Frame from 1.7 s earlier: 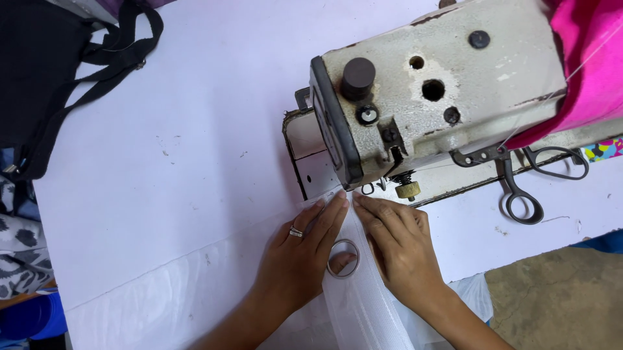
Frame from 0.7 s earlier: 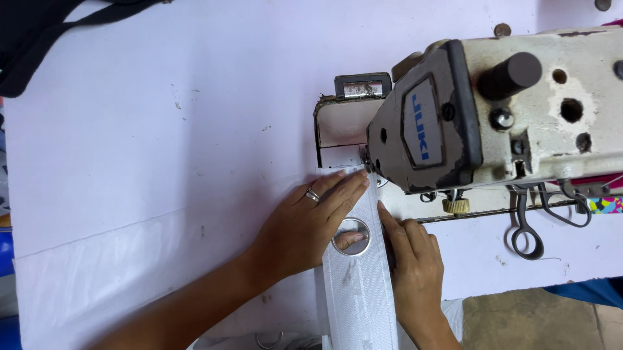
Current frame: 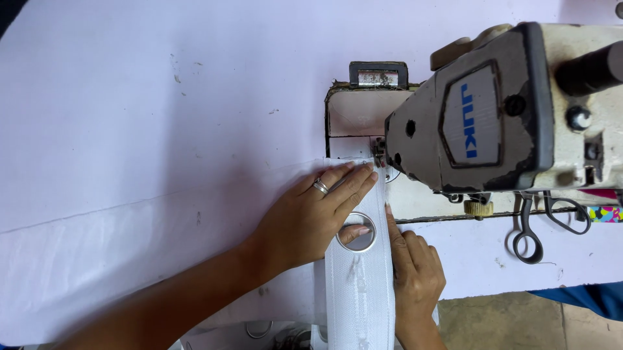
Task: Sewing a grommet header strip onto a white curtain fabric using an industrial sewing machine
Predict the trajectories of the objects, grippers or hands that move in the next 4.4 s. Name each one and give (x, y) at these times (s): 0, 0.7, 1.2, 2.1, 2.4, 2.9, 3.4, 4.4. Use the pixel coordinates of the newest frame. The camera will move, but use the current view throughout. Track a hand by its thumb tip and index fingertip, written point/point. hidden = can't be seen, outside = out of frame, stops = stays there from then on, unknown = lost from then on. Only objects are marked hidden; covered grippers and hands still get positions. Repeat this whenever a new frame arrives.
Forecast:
white grommet header strip: (359, 261) (360, 257) (361, 258) (360, 281) (365, 279) (365, 269) (366, 256) (368, 265)
sheer white curtain fabric: (161, 248) (169, 245) (170, 242) (193, 257) (193, 251) (182, 253) (182, 234) (177, 244)
left hand: (365, 226)/(374, 175) (368, 220)/(374, 169) (366, 224)/(375, 180) (350, 252)/(396, 222) (349, 248)/(396, 224) (350, 250)/(388, 217) (344, 229)/(384, 194) (33, 104)/outside
right hand: (400, 232)/(391, 210) (398, 238)/(390, 210) (401, 276)/(394, 252) (412, 306)/(394, 275) (411, 313)/(393, 279) (417, 324)/(395, 289) (418, 306)/(398, 260) (398, 343)/(394, 332)

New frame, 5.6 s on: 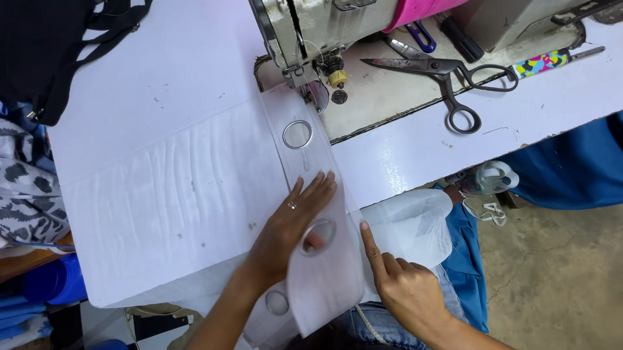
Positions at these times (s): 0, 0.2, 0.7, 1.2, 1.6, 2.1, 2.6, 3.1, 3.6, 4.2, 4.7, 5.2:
white grommet header strip: (326, 219) (339, 216) (332, 215) (322, 197) (323, 214) (287, 174) (287, 174) (287, 174) (336, 231) (343, 225) (338, 229) (341, 224)
sheer white curtain fabric: (190, 209) (186, 206) (187, 210) (183, 204) (180, 199) (185, 216) (179, 205) (183, 203) (176, 198) (187, 199) (183, 197) (182, 195)
left hand: (315, 224)/(331, 184) (345, 237)/(340, 193) (335, 225)/(333, 191) (324, 205)/(326, 171) (320, 187)/(316, 153) (257, 211)/(222, 180) (97, 147)/(69, 122) (116, 182)/(72, 159) (314, 222)/(352, 203) (335, 229)/(354, 204) (322, 226)/(344, 204) (308, 223)/(338, 199)
right hand: (402, 262)/(364, 229) (395, 269)/(366, 234) (404, 275)/(388, 271) (403, 255)/(395, 260) (394, 235)/(391, 239) (372, 230)/(366, 200) (370, 259)/(366, 244) (369, 266)/(359, 244) (384, 269)/(368, 244) (398, 270)/(377, 247) (396, 267)/(375, 240) (391, 263)/(374, 239)

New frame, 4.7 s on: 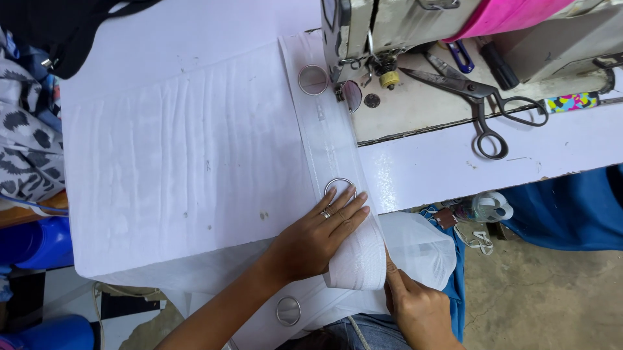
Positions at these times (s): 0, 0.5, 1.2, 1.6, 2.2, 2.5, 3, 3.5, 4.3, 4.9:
white grommet header strip: (355, 233) (356, 229) (356, 205) (358, 192) (356, 167) (356, 154) (371, 148) (371, 148) (333, 185) (348, 184)
sheer white curtain fabric: (200, 175) (197, 173) (182, 171) (184, 169) (184, 166) (179, 170) (192, 177) (182, 164) (200, 149) (201, 155)
left hand: (342, 227)/(368, 209) (326, 223)/(362, 203) (321, 201)/(351, 173) (322, 192)/(350, 159) (311, 166)/(342, 134) (309, 169)/(318, 132) (104, 208)/(60, 176) (89, 135)/(64, 101) (309, 188)/(350, 165) (355, 223)/(376, 198)
right hand: (399, 281)/(384, 251) (396, 276)/(383, 250) (386, 236)/(371, 213) (384, 221)/(369, 196) (378, 197)/(361, 167) (376, 199)/(365, 170) (396, 262)/(397, 242) (382, 269)/(380, 239) (394, 291)/(378, 251) (400, 287)/(379, 250)

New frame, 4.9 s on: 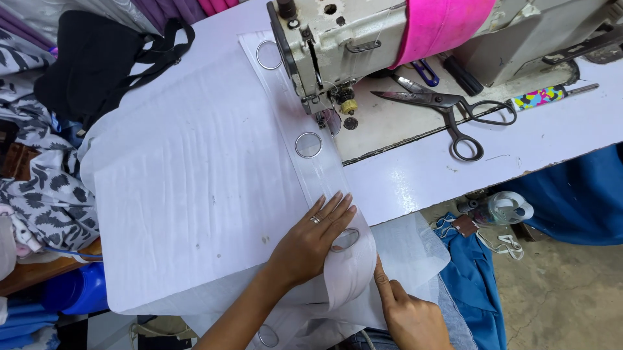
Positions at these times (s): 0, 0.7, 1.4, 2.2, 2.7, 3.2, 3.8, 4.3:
white grommet header strip: (336, 199) (328, 200) (323, 184) (297, 166) (297, 166) (297, 166) (313, 171) (318, 184)
sheer white curtain fabric: (200, 190) (197, 192) (189, 190) (186, 204) (205, 198) (180, 212) (187, 194) (195, 190)
left hand: (340, 234)/(353, 209) (318, 224)/(341, 206) (304, 195)/(330, 173) (288, 214)/(248, 175) (122, 199)/(93, 174) (113, 194)/(92, 168) (325, 230)/(335, 216) (339, 262)/(343, 213)
right hand: (402, 295)/(375, 260) (402, 288)/(380, 254) (384, 250)/(364, 216) (360, 234)/(363, 205) (418, 262)/(428, 258) (364, 280)/(360, 253) (374, 284)/(367, 253) (401, 294)/(370, 255)

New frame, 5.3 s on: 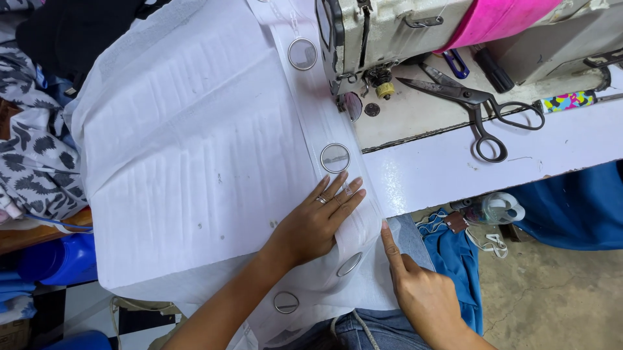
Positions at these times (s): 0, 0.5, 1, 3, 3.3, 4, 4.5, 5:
white grommet header strip: (336, 170) (334, 156) (339, 145) (352, 128) (342, 140) (282, 168) (333, 155) (334, 154)
sheer white curtain fabric: (200, 165) (194, 162) (186, 167) (204, 162) (203, 160) (191, 171) (205, 165) (201, 170)
left hand: (332, 216)/(364, 192) (324, 195)/(352, 171) (323, 176)/(342, 152) (116, 190)/(73, 162) (277, 195)/(302, 188) (340, 198)/(359, 164) (338, 206)/(364, 185) (329, 211)/(359, 184)
right hand: (410, 273)/(386, 229) (388, 245)/(376, 206) (381, 219)/(369, 182) (376, 260)/(381, 226) (364, 235)/(364, 221) (417, 283)/(392, 250) (412, 282)/(385, 249) (403, 280)/(383, 248)

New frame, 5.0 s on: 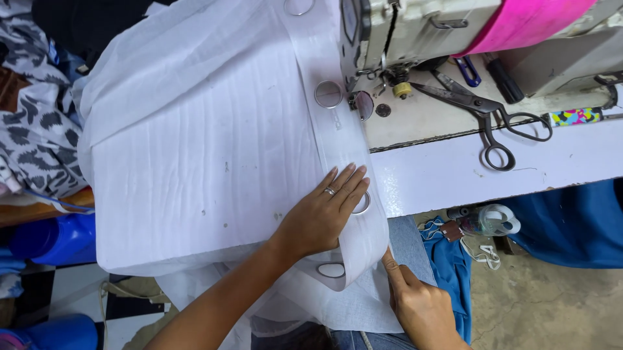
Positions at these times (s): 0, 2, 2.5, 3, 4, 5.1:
white grommet header strip: (343, 151) (322, 136) (339, 136) (349, 135) (317, 156) (344, 172)
sheer white curtain fabric: (209, 156) (199, 166) (196, 155) (205, 159) (199, 151) (207, 150)
left hand: (336, 206)/(368, 181) (220, 222)/(159, 204) (135, 163)/(90, 133) (120, 190)/(90, 148) (308, 168)/(326, 155) (366, 231)/(385, 201)

